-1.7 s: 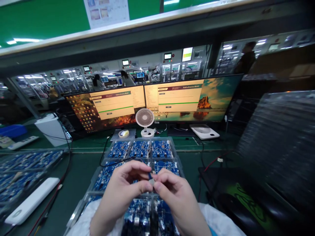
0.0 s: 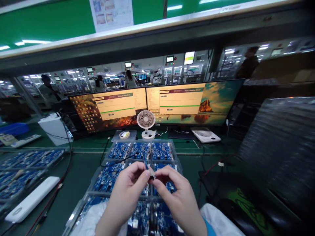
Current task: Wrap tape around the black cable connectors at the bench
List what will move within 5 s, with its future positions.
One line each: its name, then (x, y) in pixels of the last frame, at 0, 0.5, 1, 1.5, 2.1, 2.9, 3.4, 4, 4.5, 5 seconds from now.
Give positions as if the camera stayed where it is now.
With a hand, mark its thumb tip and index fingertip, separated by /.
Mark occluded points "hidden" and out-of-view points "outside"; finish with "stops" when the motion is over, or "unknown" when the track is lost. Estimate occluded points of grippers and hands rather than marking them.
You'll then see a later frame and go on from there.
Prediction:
black cable with blue-wired connector: (150, 172) (153, 173) (150, 172) (151, 173) (154, 176) (149, 175) (151, 179) (146, 171) (147, 166) (144, 164)
small piece of beige tape: (152, 172) (155, 177) (152, 177) (152, 177) (154, 180) (152, 182) (152, 189) (148, 175) (150, 169) (146, 165)
left hand: (152, 170)/(152, 176) (156, 175)/(159, 175) (155, 172)/(156, 171) (154, 174)/(157, 171) (156, 179)/(162, 172) (152, 176)/(151, 165) (155, 187)/(154, 171) (150, 172)/(148, 159) (149, 166)/(147, 157) (147, 162)/(143, 159)
right hand: (153, 177)/(152, 181) (156, 175)/(157, 185) (154, 180)/(151, 184) (157, 180)/(155, 187) (160, 182)/(156, 190) (158, 182)/(154, 181) (158, 188)/(153, 195) (164, 177)/(163, 189) (143, 190)/(150, 200) (145, 186)/(151, 206)

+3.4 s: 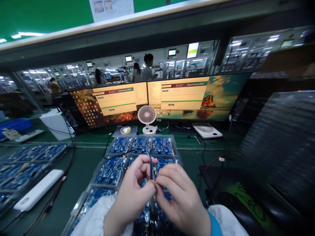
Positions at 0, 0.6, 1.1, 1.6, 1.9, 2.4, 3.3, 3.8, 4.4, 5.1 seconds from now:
black cable with blue-wired connector: (152, 173) (147, 166) (148, 160) (145, 158) (140, 158) (138, 159) (147, 164) (154, 168) (152, 166) (155, 168)
small piece of beige tape: (153, 182) (149, 169) (151, 163) (147, 160) (142, 159) (139, 161) hidden hidden hidden hidden
small piece of beige tape: hidden hidden hidden (150, 193) (157, 170) (170, 162) (148, 164) (160, 165) (157, 165) (156, 169)
left hand: (155, 180)/(155, 165) (151, 167)/(149, 154) (150, 160)/(148, 151) (148, 157)/(144, 154) (144, 155)/(140, 152) (143, 157)/(139, 151) (146, 162)/(146, 172) (156, 173)/(162, 170) (151, 172)/(153, 161) (153, 175)/(158, 160)
right hand: (159, 181)/(154, 189) (165, 172)/(164, 183) (144, 183)/(151, 193) (146, 179)/(152, 198) (162, 164)/(158, 170) (171, 159)/(168, 162) (157, 170)/(151, 155) (162, 164)/(165, 171) (161, 164)/(158, 169) (158, 167)/(158, 173)

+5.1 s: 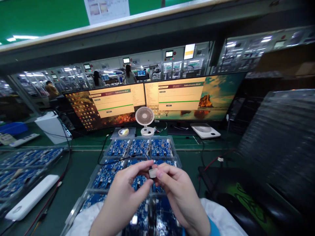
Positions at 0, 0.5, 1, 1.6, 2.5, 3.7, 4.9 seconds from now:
left hand: (150, 178)/(155, 163) (151, 179)/(157, 163) (153, 180)/(157, 164) (153, 180)/(159, 164) (154, 175)/(155, 165) (147, 172)/(145, 164) (147, 170)/(145, 161)
right hand: (154, 171)/(154, 177) (154, 172)/(158, 180) (154, 172)/(159, 182) (153, 173)/(159, 183) (154, 174)/(159, 181) (149, 181)/(150, 181) (149, 177)/(153, 193)

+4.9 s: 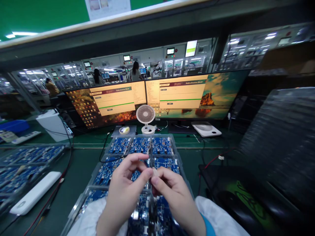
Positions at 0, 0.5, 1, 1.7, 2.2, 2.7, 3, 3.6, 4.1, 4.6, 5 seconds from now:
black cable with blue-wired connector: (149, 168) (150, 165) (151, 168) (152, 168) (152, 171) (152, 174) (151, 176) (149, 172) (152, 175) (150, 173) (149, 171)
small piece of beige tape: (153, 170) (153, 168) (152, 169) (154, 170) (153, 174) (154, 177) (153, 181) (151, 176) (154, 179) (152, 177) (150, 175)
left hand: (148, 168)/(147, 158) (151, 166)/(148, 169) (154, 169)/(157, 160) (157, 171)/(155, 162) (154, 173)/(154, 159) (158, 176)/(151, 157) (158, 178)/(148, 160) (153, 173)/(150, 159) (156, 174)/(150, 155) (150, 174)/(146, 160) (148, 169)/(145, 159)
right hand: (151, 174)/(154, 189) (153, 175)/(148, 184) (156, 171)/(154, 175) (159, 172)/(159, 180) (157, 176)/(159, 185) (158, 180)/(160, 190) (158, 183)/(157, 193) (158, 178)/(154, 179) (160, 179)/(159, 187) (157, 178)/(154, 183) (154, 178)/(150, 166)

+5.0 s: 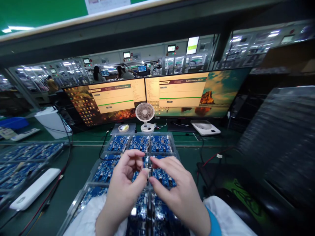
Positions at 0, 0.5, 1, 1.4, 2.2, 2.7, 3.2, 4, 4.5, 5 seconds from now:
black cable with blue-wired connector: (147, 168) (149, 171) (150, 174) (150, 174) (151, 169) (152, 163) (151, 161) (142, 158) (142, 158) (139, 156)
small piece of beige tape: (148, 172) (151, 175) (152, 180) (152, 178) (153, 169) (154, 163) (153, 162) (142, 157) (143, 158) (139, 157)
left hand: (146, 166)/(143, 156) (149, 171)/(147, 159) (151, 176)/(148, 162) (152, 173)/(147, 161) (151, 166)/(154, 170) (150, 159)/(155, 165) (147, 158)/(154, 160) (147, 157)/(150, 148) (147, 158)/(151, 149) (141, 156)/(148, 146)
right hand: (152, 175)/(148, 163) (156, 173)/(153, 177) (157, 178)/(155, 187) (156, 178)/(154, 185) (157, 171)/(151, 175) (155, 165)/(153, 166) (155, 162)/(155, 164) (143, 182)/(147, 192) (140, 183)/(149, 193) (137, 186)/(145, 189)

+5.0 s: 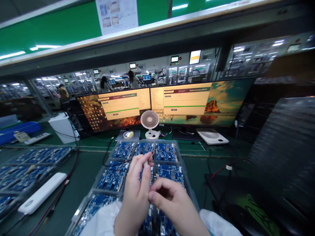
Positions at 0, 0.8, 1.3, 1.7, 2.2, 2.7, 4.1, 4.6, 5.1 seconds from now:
black cable with blue-wired connector: (145, 163) (145, 162) (148, 164) (154, 165) (158, 170) (157, 170) (157, 170) (159, 170) (159, 169)
small piece of beige tape: (146, 164) (146, 162) (149, 165) (155, 167) (159, 172) (158, 172) (158, 172) (161, 172) (161, 171)
small piece of beige tape: hidden (161, 174) (163, 175) (167, 154) (171, 158) (170, 160) (170, 160) (174, 163) (176, 162)
left hand: (148, 164)/(154, 154) (155, 167)/(152, 153) (150, 163)/(153, 154) (159, 169)/(157, 155) (160, 167)/(150, 148) (160, 168)/(151, 151) (158, 167)/(151, 152) (159, 166)/(150, 152) (160, 166)/(152, 152)
right hand: (144, 193)/(152, 198) (163, 172)/(165, 183) (164, 170)/(166, 181) (161, 169)/(167, 159) (161, 170)/(171, 162) (161, 172)/(170, 165) (160, 172)/(171, 166) (164, 177)/(172, 165) (164, 176)/(174, 164)

